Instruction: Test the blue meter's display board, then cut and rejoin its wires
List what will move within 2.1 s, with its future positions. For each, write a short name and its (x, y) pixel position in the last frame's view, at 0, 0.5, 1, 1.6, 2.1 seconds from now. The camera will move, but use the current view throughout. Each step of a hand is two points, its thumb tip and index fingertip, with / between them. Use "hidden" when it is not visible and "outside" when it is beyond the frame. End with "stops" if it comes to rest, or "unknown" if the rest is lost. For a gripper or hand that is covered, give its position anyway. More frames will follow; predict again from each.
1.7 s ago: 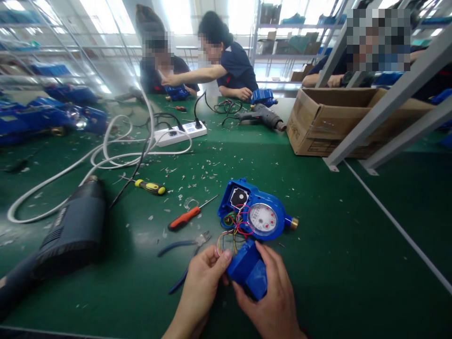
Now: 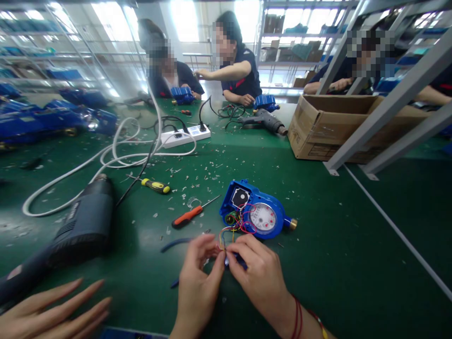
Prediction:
left hand: (223, 252)/(211, 239) (183, 253)/(186, 257) (223, 257)/(219, 257) (224, 249)/(221, 243) (225, 253)/(226, 248)
right hand: (232, 251)/(227, 253) (235, 254)/(230, 255) (239, 257)/(235, 255) stops

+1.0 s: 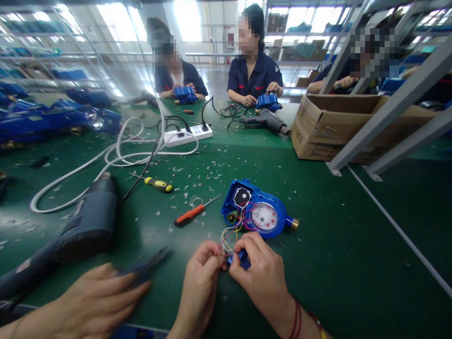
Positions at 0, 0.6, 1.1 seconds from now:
left hand: (225, 255)/(221, 256) (225, 248)/(222, 242) (226, 251)/(227, 247)

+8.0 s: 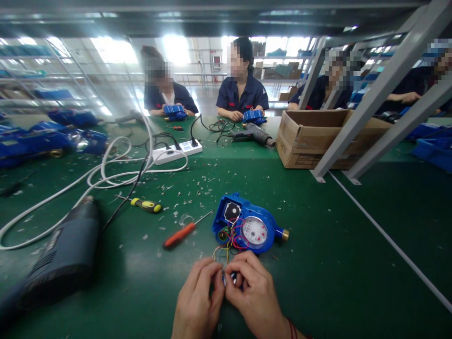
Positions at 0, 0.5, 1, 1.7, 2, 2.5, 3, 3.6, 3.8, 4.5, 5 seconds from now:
left hand: (218, 275)/(223, 269) (213, 278)/(217, 270) (218, 281)/(222, 273) (192, 265)/(184, 263) (212, 278)/(217, 271) (219, 279)/(225, 280) (217, 279)/(222, 262) (225, 263)/(225, 276) (228, 258)/(226, 274) (223, 269)/(229, 271) (219, 269)/(225, 270)
right hand: (230, 275)/(224, 277) (231, 277)/(225, 278) (231, 277)/(223, 281) (231, 284)/(226, 285) (233, 280)/(228, 285) (235, 281)/(231, 286) (237, 277)/(230, 279) (235, 274)/(229, 272) (233, 276)/(230, 273) (238, 269)/(230, 270) (241, 266)/(234, 269)

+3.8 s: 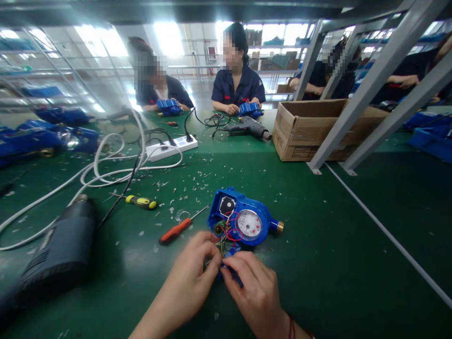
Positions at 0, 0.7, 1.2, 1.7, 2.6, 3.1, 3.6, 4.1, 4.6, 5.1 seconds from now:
left hand: (222, 251)/(220, 266) (218, 262)/(224, 263) (213, 262)/(220, 262) (211, 262)/(217, 263) (210, 274)/(216, 267) (213, 270)/(215, 274) (214, 268)/(215, 270) (213, 271)/(216, 279) (217, 268)/(218, 274) (212, 258)/(211, 255)
right hand: (227, 268)/(224, 265) (233, 261)/(224, 262) (235, 258)/(229, 262) (235, 277)/(231, 277) (222, 267)/(218, 274) (220, 272)/(214, 276) (223, 274)/(217, 274) (224, 278)/(219, 274) (223, 274)/(219, 276) (235, 272)/(229, 276)

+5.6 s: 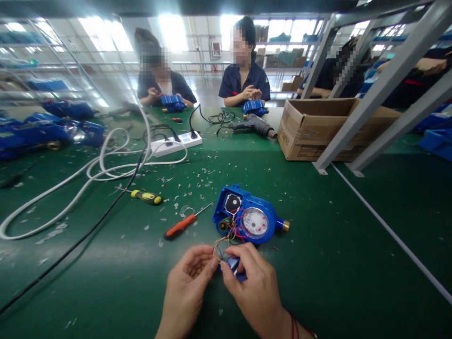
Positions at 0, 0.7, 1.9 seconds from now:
left hand: (218, 258)/(214, 251) (216, 259)/(209, 248) (220, 264)/(227, 259)
right hand: (227, 263)/(224, 256) (230, 260)/(223, 262) (232, 262)/(224, 267)

